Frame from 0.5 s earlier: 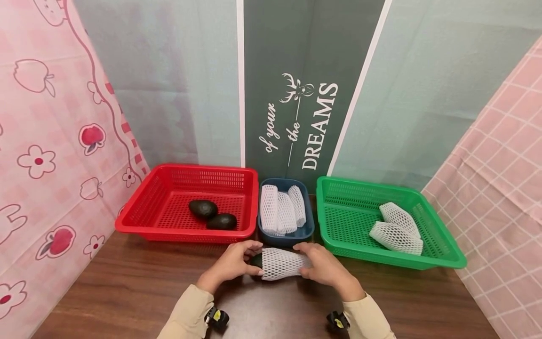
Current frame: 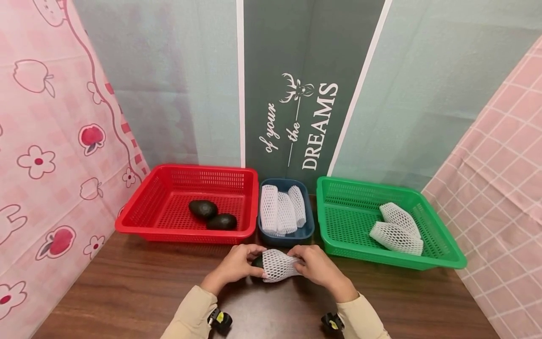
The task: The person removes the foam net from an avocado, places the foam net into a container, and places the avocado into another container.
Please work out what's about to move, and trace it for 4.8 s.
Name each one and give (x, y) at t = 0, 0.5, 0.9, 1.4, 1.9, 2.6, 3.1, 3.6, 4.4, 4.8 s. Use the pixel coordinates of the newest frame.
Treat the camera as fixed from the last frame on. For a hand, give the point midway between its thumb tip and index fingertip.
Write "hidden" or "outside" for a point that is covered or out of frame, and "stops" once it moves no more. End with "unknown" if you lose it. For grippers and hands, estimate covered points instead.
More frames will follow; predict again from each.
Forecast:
dark green avocado: (272, 265) (269, 265) (264, 265) (257, 267) (249, 267) (242, 267) (233, 265) (223, 265) (217, 265) (214, 263)
white foam net sleeve: (282, 266) (284, 266) (284, 265) (286, 265) (291, 268) (293, 256) (300, 233) (293, 209) (296, 208) (299, 205)
left hand: (272, 266) (271, 266) (267, 267) (262, 267) (253, 267) (246, 268) (236, 266) (226, 267) (220, 268) (217, 264)
right hand: (298, 264) (299, 263) (302, 263) (304, 262) (311, 263) (315, 253) (317, 231) (313, 211) (306, 208) (302, 216)

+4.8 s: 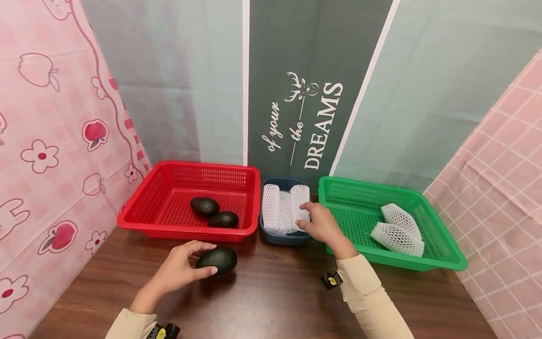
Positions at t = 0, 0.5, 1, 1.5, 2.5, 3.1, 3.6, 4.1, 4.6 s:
dark green avocado: (217, 261) (218, 257) (217, 246) (215, 232) (199, 216) (176, 220) stops
left hand: (219, 262) (221, 258) (218, 248) (214, 234) (206, 213) (220, 222) (245, 234) (258, 238) (270, 239)
right hand: (304, 216) (298, 226) (288, 230) (277, 231) (262, 232) (270, 238) (284, 236) (304, 233) (321, 232)

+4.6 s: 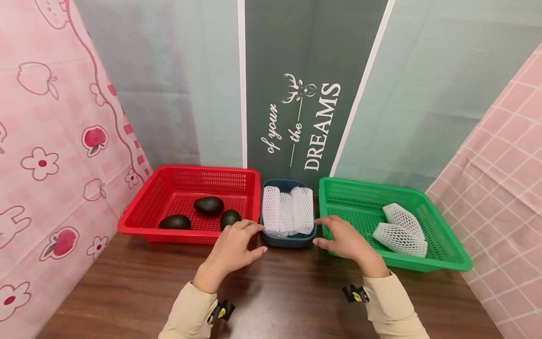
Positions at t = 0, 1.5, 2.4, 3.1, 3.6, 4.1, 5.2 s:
dark green avocado: (400, 239) (400, 239) (399, 237) (398, 237) (397, 238) (396, 237) (382, 221)
white foam net sleeve: (401, 240) (401, 240) (389, 235) (389, 235) (390, 236) (388, 235) (378, 220)
left hand: (269, 242) (298, 254) (310, 263) (316, 267) (314, 275) (313, 273) (306, 258)
right hand: (321, 233) (372, 236) (395, 234) (402, 236) (403, 238) (403, 238) (391, 225)

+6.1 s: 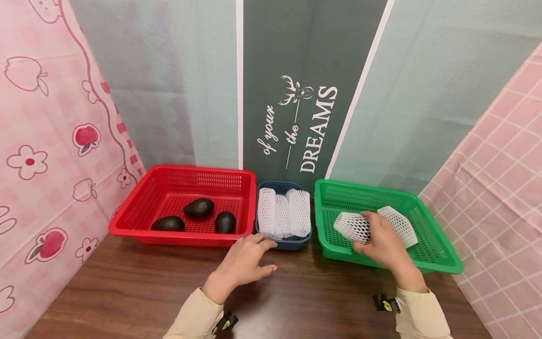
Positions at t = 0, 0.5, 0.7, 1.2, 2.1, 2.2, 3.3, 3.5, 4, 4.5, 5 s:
dark green avocado: (357, 228) (346, 229) (341, 230) (325, 234) (302, 246) (298, 248) (280, 261) (279, 263) (281, 261) stops
white foam net sleeve: (354, 227) (343, 228) (338, 230) (323, 234) (298, 246) (295, 248) (277, 261) (276, 263) (279, 261) (281, 261) (284, 261)
left hand: (281, 259) (268, 262) (263, 264) (248, 266) (237, 268) (237, 269) (249, 268) (249, 268) (251, 268) (257, 267) (263, 263)
right hand: (366, 230) (353, 231) (348, 232) (331, 236) (307, 248) (303, 250) (284, 264) (283, 265) (288, 263) (292, 262) (303, 264)

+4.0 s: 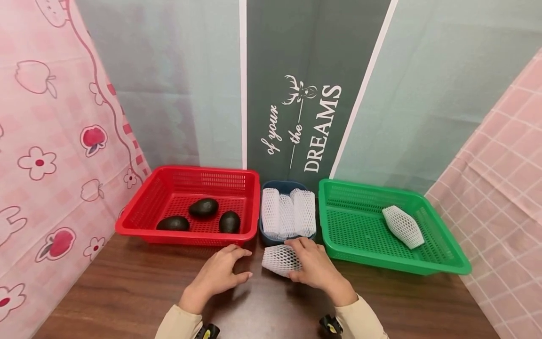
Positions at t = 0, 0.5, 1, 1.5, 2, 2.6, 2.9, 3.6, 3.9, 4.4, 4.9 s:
left hand: (255, 268) (261, 267) (267, 262) (268, 260) (271, 260) (276, 263) (277, 267) (275, 265) (274, 263) stops
right hand: (292, 263) (296, 262) (307, 264) (311, 267) (311, 264) (313, 266) (313, 267) (316, 268) (316, 269) (317, 271) (313, 266)

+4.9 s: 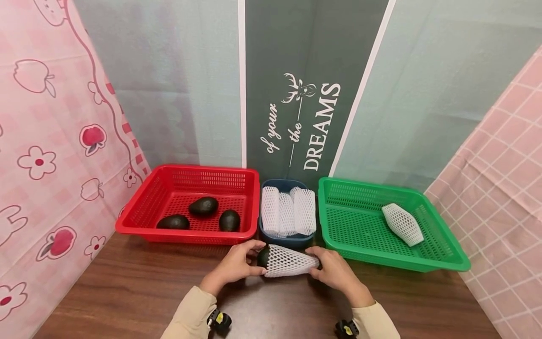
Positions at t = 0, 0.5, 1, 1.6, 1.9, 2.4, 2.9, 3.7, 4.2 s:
dark green avocado: (277, 260) (279, 260) (277, 263) (268, 266) (260, 266) (254, 269) (249, 266) (236, 263) (229, 264)
white foam net sleeve: (289, 262) (287, 262) (284, 264) (290, 265) (295, 264) (297, 265) (296, 259) (295, 233) (295, 212)
left hand: (270, 262) (275, 263) (278, 266) (269, 268) (263, 270) (257, 271) (251, 270) (236, 268) (228, 268)
right hand: (313, 264) (303, 264) (301, 267) (306, 265) (314, 265) (317, 267) (316, 260) (312, 231) (313, 208)

